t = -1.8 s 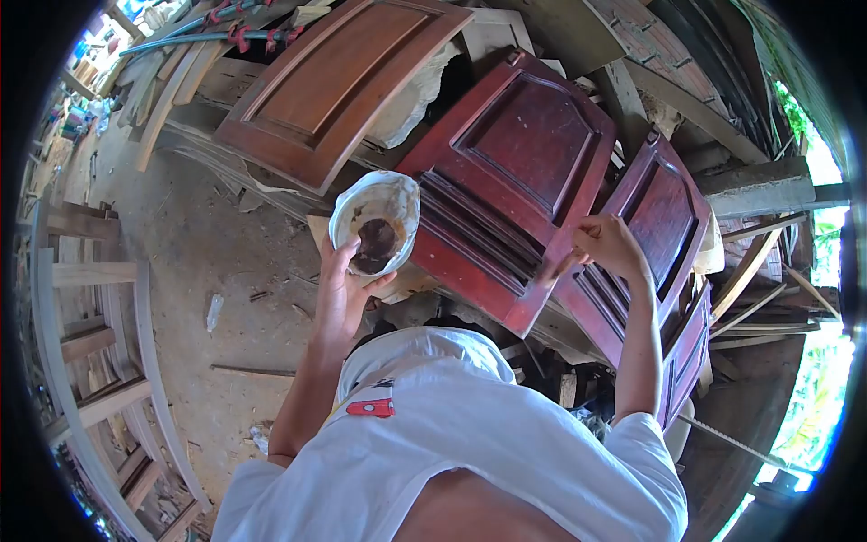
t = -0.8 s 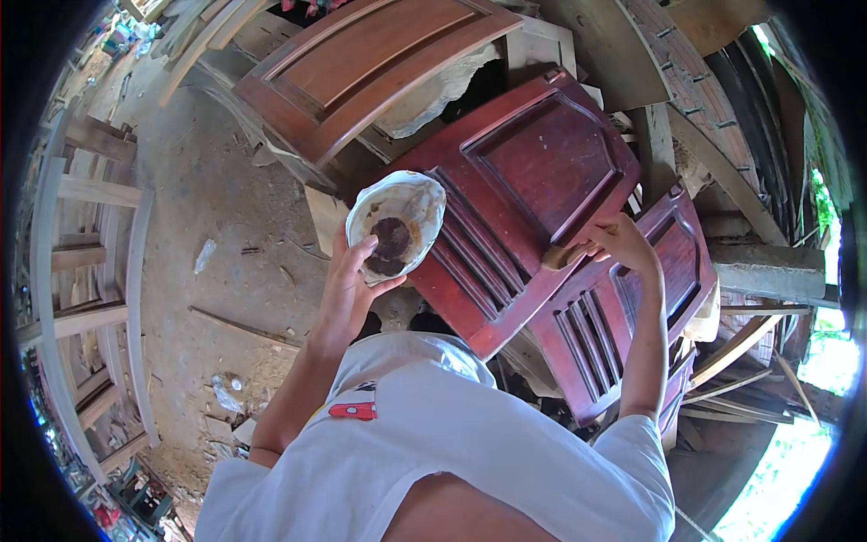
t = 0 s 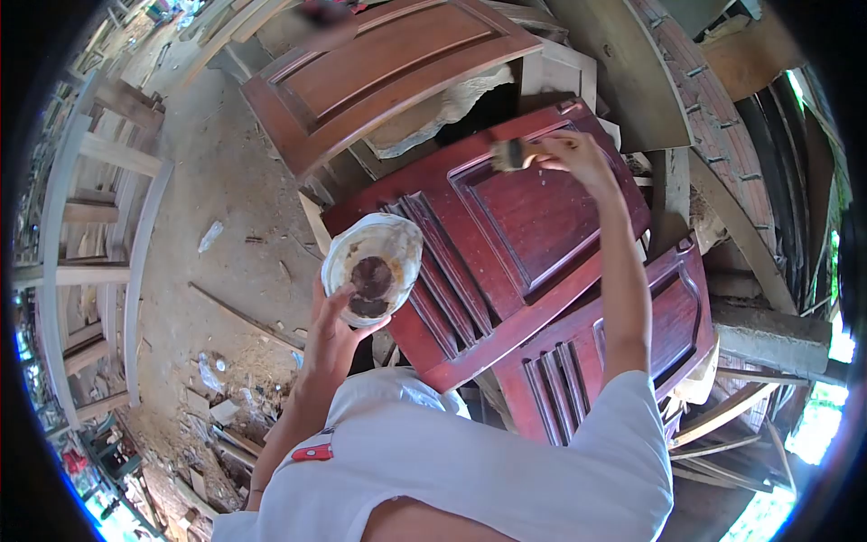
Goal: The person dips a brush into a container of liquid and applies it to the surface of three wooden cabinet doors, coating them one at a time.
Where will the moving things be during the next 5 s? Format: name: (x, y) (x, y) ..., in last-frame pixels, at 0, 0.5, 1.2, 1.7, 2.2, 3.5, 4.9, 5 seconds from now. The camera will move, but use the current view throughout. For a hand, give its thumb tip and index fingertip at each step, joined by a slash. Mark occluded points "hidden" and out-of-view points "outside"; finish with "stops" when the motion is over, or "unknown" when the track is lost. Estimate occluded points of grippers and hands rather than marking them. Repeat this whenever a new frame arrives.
white plastic container: (373, 268) (389, 289) (432, 295) (418, 295) (404, 295) (416, 282) (416, 264) (417, 265)
wooden-handled paintbrush: (522, 154) (590, 131) (635, 221) (601, 248) (575, 250) (622, 178) (606, 171) (624, 186)
left hand: (346, 290)/(346, 263) (367, 313)/(353, 278) (407, 317)/(392, 276) unknown
right hand: (543, 139)/(537, 138) (599, 127)/(599, 124) (652, 211)/(646, 215) (604, 250)/(605, 238) (577, 244)/(581, 233) (629, 169)/(629, 168) (628, 165)/(623, 168) (643, 179)/(641, 182)

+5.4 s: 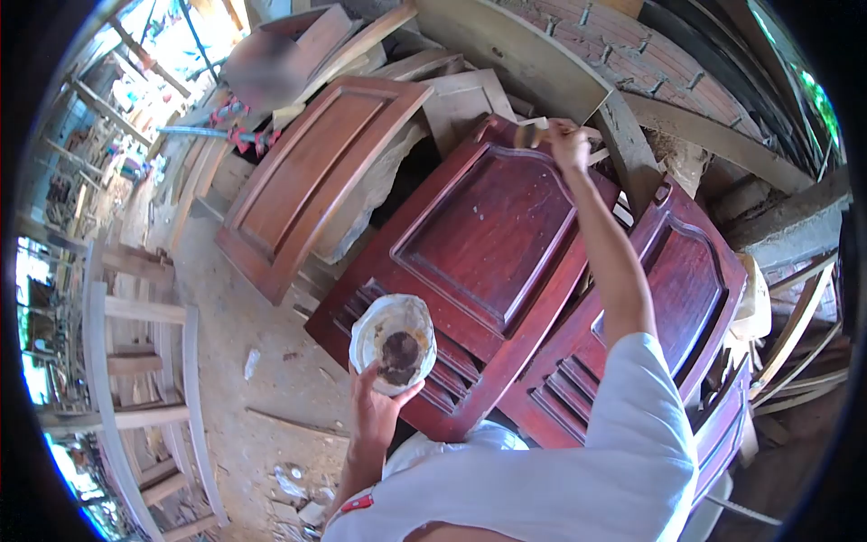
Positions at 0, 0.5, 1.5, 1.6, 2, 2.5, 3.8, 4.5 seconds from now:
white plastic container: (393, 344) (399, 346) (415, 356) (414, 354) (404, 349) (365, 360) (351, 374) (450, 443)
wooden-handled paintbrush: (536, 137) (570, 165) (532, 138) (561, 147) (601, 196) (505, 342) (514, 340) (441, 469)
left hand: (371, 367)/(377, 342) (376, 368)/(382, 344) (395, 376)/(394, 350) (393, 375)/(394, 348) (381, 372)/(381, 346) (342, 382)/(348, 353) (327, 391)/(338, 363) (438, 469)/(423, 401)
right hand: (550, 123)/(552, 123) (588, 152)/(587, 154) (540, 131)/(542, 131) (571, 138)/(570, 141) (605, 199)/(601, 194) (503, 353)/(502, 337) (523, 341)/(527, 329) (449, 484)/(452, 475)

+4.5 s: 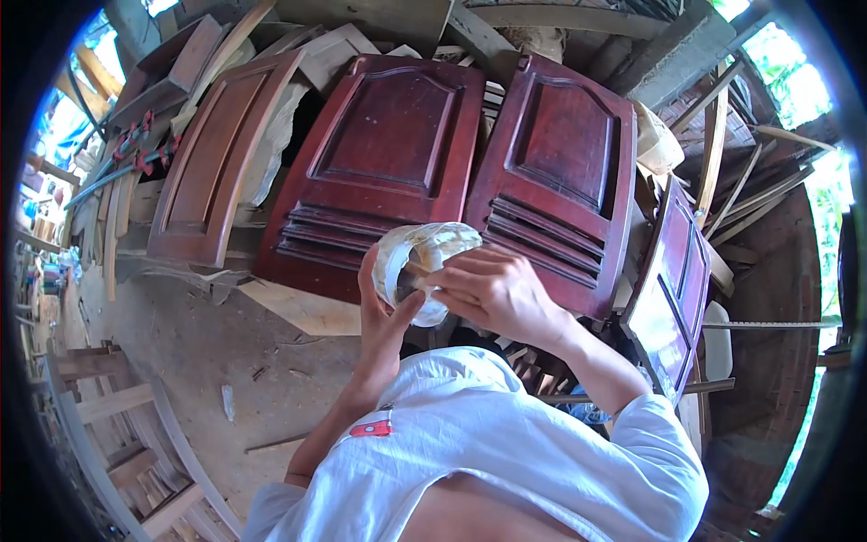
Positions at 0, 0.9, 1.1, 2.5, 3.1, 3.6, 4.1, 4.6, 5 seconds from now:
white plastic container: (423, 268) (412, 243) (420, 246) (486, 202) (488, 204) (506, 203) (512, 202) (528, 203) (525, 199)
wooden-handled paintbrush: (425, 279) (518, 138) (529, 111) (529, 58) (550, 64) (557, 63) (638, 106) (643, 128) (595, 75)
left hand: (424, 294)/(380, 246) (414, 265)/(370, 257) (422, 268)/(378, 259) (492, 214)/(440, 203) (493, 215)/(439, 211) (510, 209)/(474, 201) (517, 211)/(476, 199) (531, 211)/(493, 197) (529, 210)/(495, 193)
right hand: (442, 295)/(439, 280) (531, 125)/(527, 123) (534, 113)/(527, 107) (534, 36)/(533, 36) (561, 53)/(559, 54) (572, 52)/(572, 54) (646, 94)/(644, 96) (648, 116)/(644, 116) (596, 67)/(595, 70)

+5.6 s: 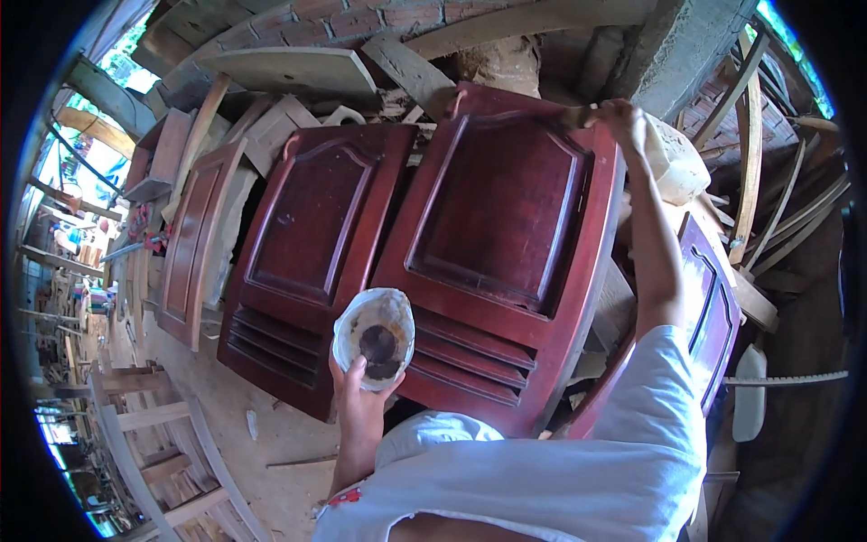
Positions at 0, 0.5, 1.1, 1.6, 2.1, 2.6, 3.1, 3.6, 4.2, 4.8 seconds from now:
white plastic container: (374, 337) (393, 336) (357, 358) (360, 359) (333, 350) (341, 365) (341, 379) (304, 349) (299, 335) (294, 341)
wooden-handled paintbrush: (588, 117) (596, 277) (577, 231) (510, 437) (447, 427) (459, 435) (412, 434) (379, 365) (526, 407) (402, 333)
left hand: (356, 360)/(347, 332) (369, 354)/(372, 326) (330, 376)/(339, 348) (334, 376)/(343, 347) (309, 370)/(321, 342) (330, 384)/(311, 340) (338, 403)/(307, 353) (292, 372)/(275, 336) (285, 357)/(273, 326) (280, 364)/(267, 335)
right hand: (603, 103)/(601, 104) (606, 296)/(605, 285) (591, 251)/(587, 239) (507, 456)/(510, 449) (441, 439)/(444, 433) (476, 459)/(475, 446) (431, 456)/(427, 444) (384, 371)/(387, 363) (532, 407)/(537, 404) (412, 329)/(416, 325)

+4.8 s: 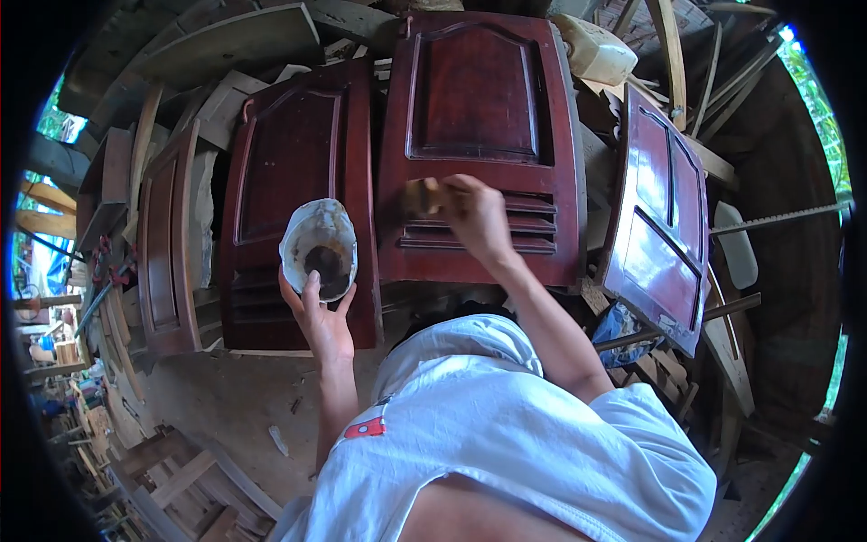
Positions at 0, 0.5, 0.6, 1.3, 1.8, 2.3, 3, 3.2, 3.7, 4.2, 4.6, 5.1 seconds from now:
white plastic container: (320, 251) (336, 227) (335, 230) (336, 232) (331, 240) (323, 250) (341, 241) (357, 229) (377, 228) (370, 240) (366, 255) (355, 262)
wooden-handled paintbrush: (433, 196) (552, 175) (497, 164) (545, 149) (423, 140) (427, 72) (504, 24) (534, 38) (545, 78) (543, 155) (526, 84) (480, 104)
left hand: (313, 275)/(284, 264) (329, 250)/(299, 237) (327, 255)/(297, 241) (330, 256)/(298, 247) (328, 266)/(294, 260) (321, 274)/(292, 274) (338, 263)/(312, 259) (355, 251)/(320, 246) (373, 250)/(338, 237) (363, 264)/(331, 251) (359, 280)/(325, 267) (353, 286)/(320, 280)
right hand: (443, 186)/(444, 185) (554, 172)/(554, 169) (495, 172)/(499, 169) (554, 142)/(552, 142) (420, 139)/(421, 137) (433, 49)/(432, 54) (507, 12)/(506, 11) (529, 24)/(529, 22) (544, 73)/(541, 69) (547, 148)/(541, 143) (528, 72)/(519, 68) (483, 100)/(479, 96)

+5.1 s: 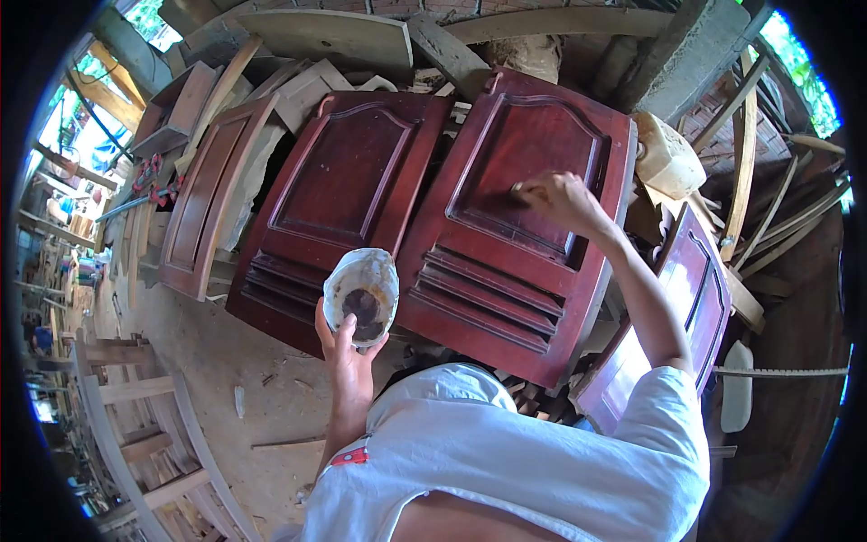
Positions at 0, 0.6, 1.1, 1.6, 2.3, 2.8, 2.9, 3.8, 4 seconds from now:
white plastic container: (360, 297) (360, 293) (376, 276) (394, 269) (411, 286) (455, 360) (456, 366) (541, 353) (568, 352)
wooden-handled paintbrush: (528, 192) (537, 110) (529, 155) (558, 188) (557, 258) (441, 393) (454, 408) (656, 488) (639, 461)
left hand: (348, 318)/(326, 298) (349, 313)/(328, 293) (361, 295)/(340, 275) (377, 287)/(360, 266) (396, 305)/(375, 270) (429, 375)/(434, 324) (430, 379)/(436, 327) (526, 367)/(521, 317) (557, 365)/(551, 316)
right hand: (532, 189)/(530, 183) (531, 110)/(533, 108) (540, 132)/(535, 135) (564, 183)/(559, 177) (570, 264)/(566, 252) (438, 413)/(441, 400) (462, 428)/(466, 414) (669, 487)/(667, 487) (652, 458)/(652, 457)

